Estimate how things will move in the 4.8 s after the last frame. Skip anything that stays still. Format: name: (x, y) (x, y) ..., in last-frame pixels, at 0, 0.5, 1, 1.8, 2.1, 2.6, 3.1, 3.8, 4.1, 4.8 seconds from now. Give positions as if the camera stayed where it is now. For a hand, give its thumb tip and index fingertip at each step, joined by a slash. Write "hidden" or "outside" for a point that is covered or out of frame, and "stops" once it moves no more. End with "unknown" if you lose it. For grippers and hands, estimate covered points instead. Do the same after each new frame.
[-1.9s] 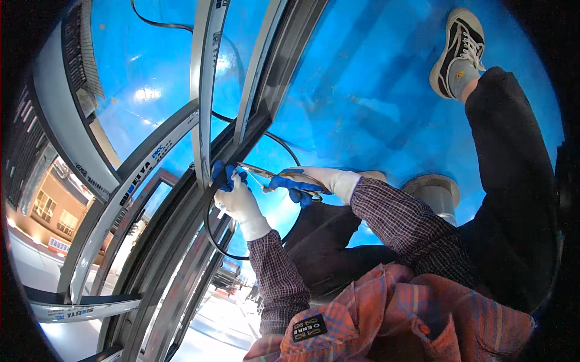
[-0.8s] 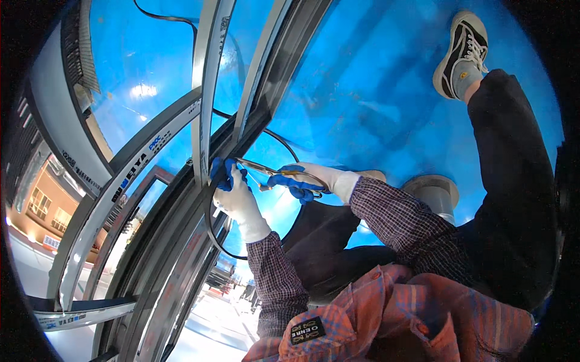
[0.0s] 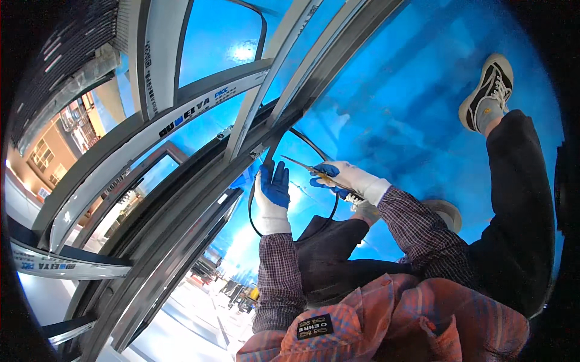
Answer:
metal scissors with brass handles: (321, 175) (315, 178) (312, 177) (306, 178) (303, 179) (301, 180) stops
left hand: (261, 169)/(266, 163) (265, 168)/(271, 162) (266, 167)/(275, 162) (264, 168)/(273, 161) (263, 171)/(268, 163) (277, 169)/(272, 163) (276, 170)/(275, 164) (268, 171)/(269, 165) (281, 172)/(275, 166) (267, 172)/(269, 165)
right hand: (320, 184)/(320, 177) (316, 190)/(314, 175) (313, 190)/(313, 176) (308, 192)/(310, 180) (301, 194)/(307, 182) (299, 193)/(305, 185) (297, 192)/(304, 186) (292, 189)/(302, 185) stops

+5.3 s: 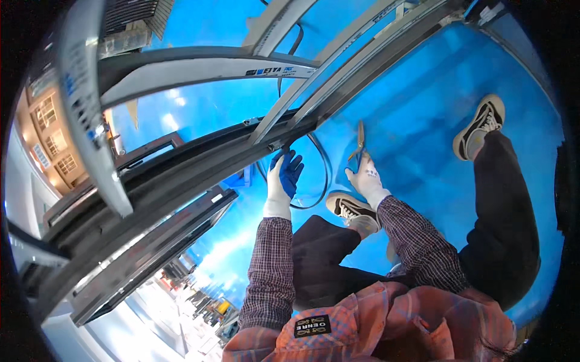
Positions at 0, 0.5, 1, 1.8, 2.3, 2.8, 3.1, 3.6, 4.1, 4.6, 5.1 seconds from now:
black rubber seal strip: (286, 149) (288, 144) (300, 137) (287, 144) (291, 145) (288, 146) (291, 145) (291, 143) (290, 144) (297, 141) (296, 140)
left hand: (279, 156)/(284, 151) (293, 140)/(295, 142) (296, 136)/(302, 141) (291, 143)/(279, 145) (291, 140)/(282, 143) (292, 141)/(287, 143) (294, 139)/(288, 142) (294, 138)/(291, 143) (295, 138)/(291, 143) (303, 135)/(299, 142) (303, 135)/(303, 145)
right hand: (347, 172)/(356, 160) (341, 60)/(326, 29) (354, 54)/(356, 41) (354, 51)/(355, 36) (353, 50)/(355, 34) (348, 57)/(350, 40) unknown

